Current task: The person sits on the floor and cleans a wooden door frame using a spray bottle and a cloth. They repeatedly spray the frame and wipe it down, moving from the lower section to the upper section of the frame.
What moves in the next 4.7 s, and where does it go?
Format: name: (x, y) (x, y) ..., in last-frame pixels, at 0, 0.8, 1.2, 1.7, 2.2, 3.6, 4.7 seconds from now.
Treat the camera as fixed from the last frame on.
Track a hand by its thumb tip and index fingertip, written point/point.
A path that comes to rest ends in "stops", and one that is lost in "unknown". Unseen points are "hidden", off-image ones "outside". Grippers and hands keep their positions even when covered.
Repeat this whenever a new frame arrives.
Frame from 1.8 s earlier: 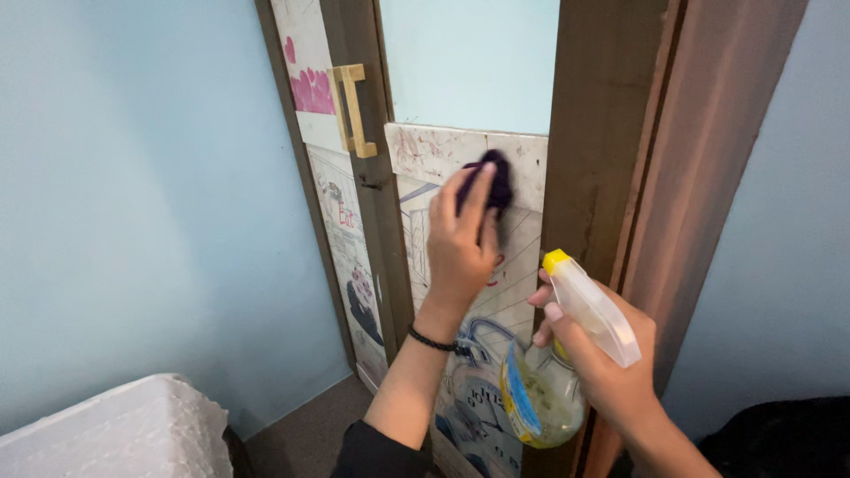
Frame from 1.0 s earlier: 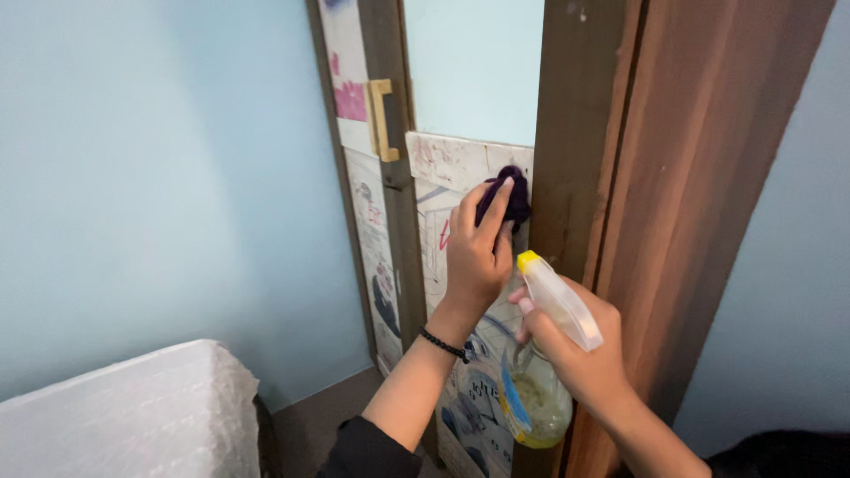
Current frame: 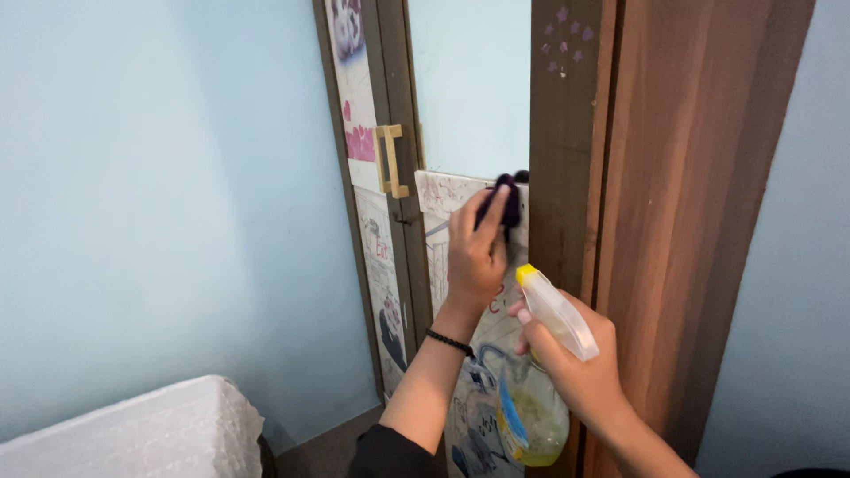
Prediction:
dark purple cloth: (501, 203) (441, 229) (450, 218) (431, 228) (431, 216) (413, 293) (425, 325)
clear spray bottle with yellow nozzle: (539, 370) (489, 349) (489, 353) (489, 355) (485, 355) (458, 393) (460, 408)
left hand: (497, 228)/(506, 186) (445, 242)/(437, 210) (450, 232)/(444, 200) (432, 235)/(422, 208) (435, 232)/(423, 202) (412, 295)/(406, 279) (427, 333)/(420, 312)
right hand: (526, 316)/(516, 296) (478, 303)/(472, 289) (479, 309)/(474, 291) (480, 311)/(476, 297) (478, 317)/(473, 301) (454, 364)/(455, 353) (455, 389)/(455, 379)

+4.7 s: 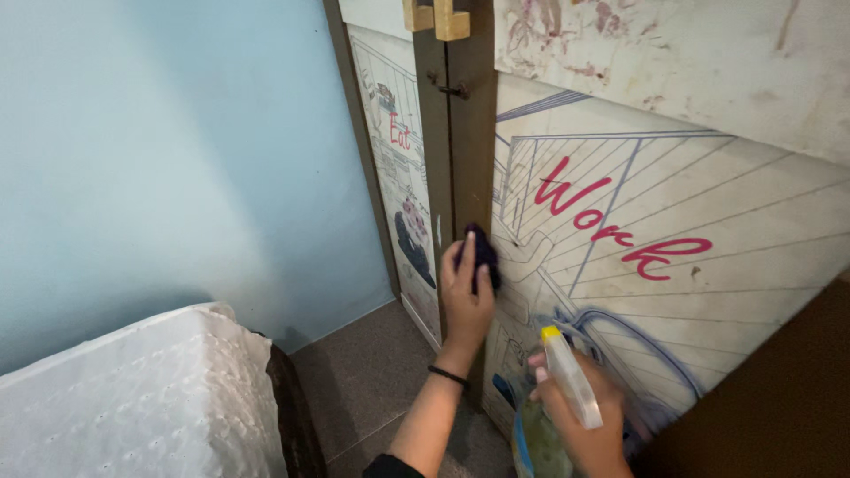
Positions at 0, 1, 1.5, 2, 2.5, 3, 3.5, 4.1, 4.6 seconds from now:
dark purple cloth: (481, 256) (474, 300) (449, 222) (451, 304) (464, 279) (459, 326) (464, 300) (448, 169) (447, 179)
clear spray bottle with yellow nozzle: (552, 409) (541, 417) (537, 414) (524, 416) (527, 419) (524, 421) (520, 414) (484, 335) (496, 315)
left hand: (482, 269)/(471, 234) (474, 302)/(461, 274) (450, 230)/(436, 205) (453, 306)/(440, 287) (466, 285)/(456, 261) (457, 325)/(447, 306) (460, 295)/(451, 276) (448, 182)/(444, 151) (451, 193)/(443, 159)
right hand: (542, 374)/(539, 356) (532, 396)/(537, 369) (528, 396)/(530, 372) (516, 400)/(517, 376) (520, 404)/(523, 379) (516, 404)/(518, 378) (511, 394)/(509, 381) (479, 316)/(482, 299) (488, 297)/(488, 282)

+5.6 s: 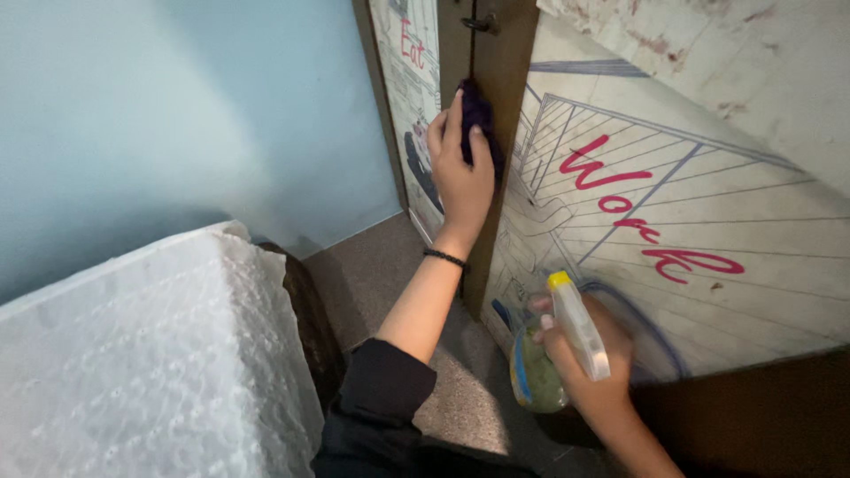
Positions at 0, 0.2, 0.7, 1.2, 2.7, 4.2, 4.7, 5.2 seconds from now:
dark purple cloth: (475, 121) (486, 155) (474, 79) (486, 170) (485, 261) (461, 181) (448, 175) (446, 193)
clear spray bottle with yellow nozzle: (554, 347) (544, 332) (540, 326) (525, 343) (519, 345) (517, 345) (500, 321) (490, 305)
left hand: (475, 132)/(459, 95) (489, 171)/(477, 128) (475, 102)/(464, 66) (490, 183)/(479, 146) (485, 260)/(474, 239) (461, 190)/(451, 163) (446, 179)/(438, 156) (452, 203)/(442, 179)
right hand: (551, 325)/(548, 298) (543, 312)/(545, 283) (540, 304)/(547, 283) (522, 326)/(529, 299) (516, 326)/(521, 308) (508, 332)/(511, 317) (493, 305)/(495, 290) (485, 290)/(486, 277)

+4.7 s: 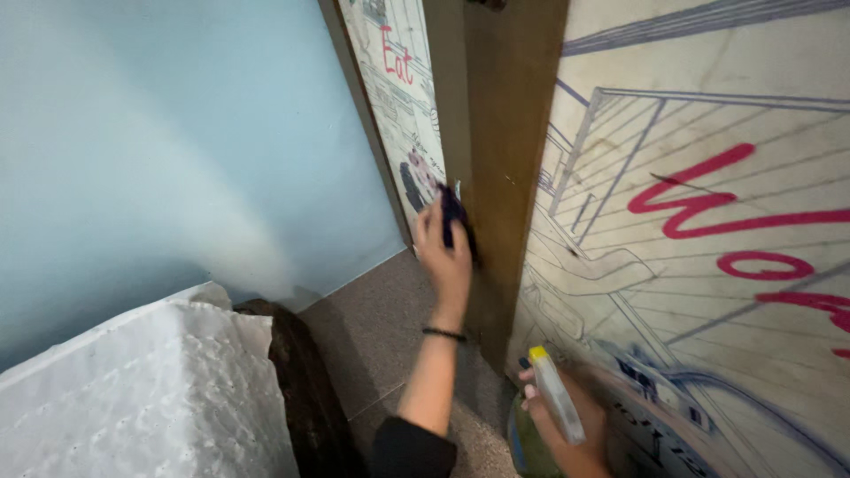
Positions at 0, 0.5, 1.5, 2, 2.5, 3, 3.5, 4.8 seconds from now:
dark purple cloth: (454, 216) (453, 239) (450, 282) (458, 309) (467, 313) (446, 145) (412, 47) outside
clear spray bottle with yellow nozzle: (543, 417) (528, 395) (521, 385) (517, 384) (513, 380) (504, 363) (474, 331) (407, 182)
left hand: (451, 222)/(439, 192) (461, 252)/(446, 222) (451, 288)/(443, 275) (459, 316)/(447, 301) (460, 305)/(463, 292) (457, 193)/(433, 125) (430, 111)/(406, 15) outside
right hand: (530, 393)/(531, 369) (518, 371)/(518, 352) (512, 363)/(511, 348) (509, 368)/(507, 350) (502, 361)/(503, 342) (497, 340)/(500, 322) (471, 311)/(475, 278) (395, 167)/(403, 138)

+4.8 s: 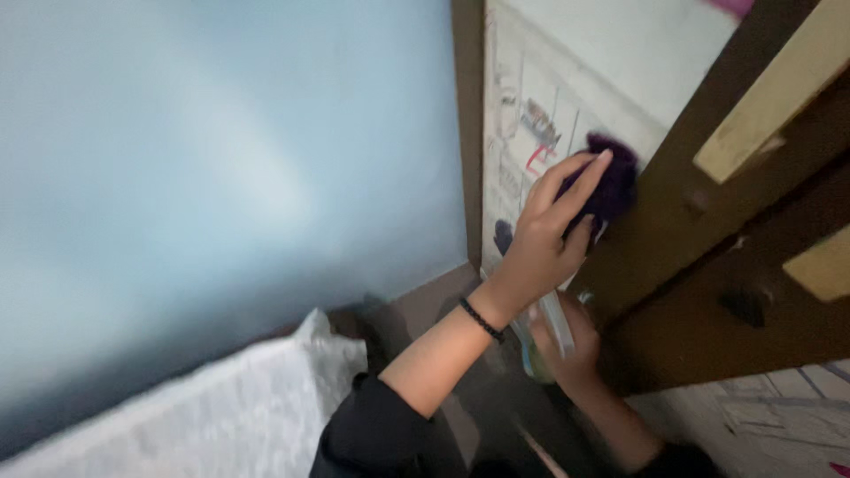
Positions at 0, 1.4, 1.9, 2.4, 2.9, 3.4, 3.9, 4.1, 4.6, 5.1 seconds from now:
dark purple cloth: (600, 182) (486, 63) outside outside (439, 12) (448, 80) (448, 104) (461, 139) (452, 161) (505, 193)
clear spray bottle with yellow nozzle: (547, 339) (516, 275) (526, 218) (527, 229) (513, 240) (487, 249) (494, 254) (489, 256) (447, 213) (469, 234)
left hand: (585, 218)/(606, 162) (481, 84)/(482, 21) (482, 32)/outside (442, 5)/outside (444, 21)/outside (451, 87)/(448, 57) (444, 100)/(434, 78) (458, 130)/(449, 107) (402, 127)/(461, 121) (433, 159)/(443, 130)
right hand: (536, 320)/(545, 292) (515, 258)/(527, 241) (529, 201)/(542, 182) (535, 200)/(548, 186) (517, 227)/(535, 214) (495, 230)/(513, 217) (500, 234)/(511, 224) (498, 236)/(512, 224) (467, 191)/(506, 159) (493, 208)/(507, 203)

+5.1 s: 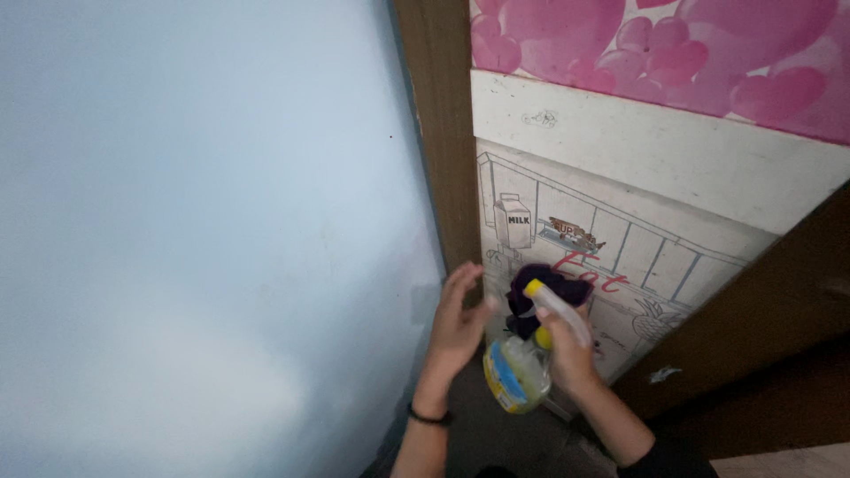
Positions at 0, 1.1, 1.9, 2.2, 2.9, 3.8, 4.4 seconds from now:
dark purple cloth: (545, 295) (509, 267) (485, 249) (472, 195) (476, 250) (476, 272) (475, 309)
clear spray bottle with yellow nozzle: (531, 351) (445, 360) (430, 355) (429, 352) (428, 354) stops
left hand: (496, 301)/(480, 266) (448, 344)/(432, 310) (433, 338)/(417, 309) (432, 339)/(419, 308) (433, 341)/(419, 311) stops
right hand: (545, 315)/(547, 302) (501, 294)/(492, 273) (480, 278)/(484, 274) (460, 230)/(473, 236) (467, 282)/(470, 278) (480, 304)/(464, 285) (479, 337)/(463, 317)

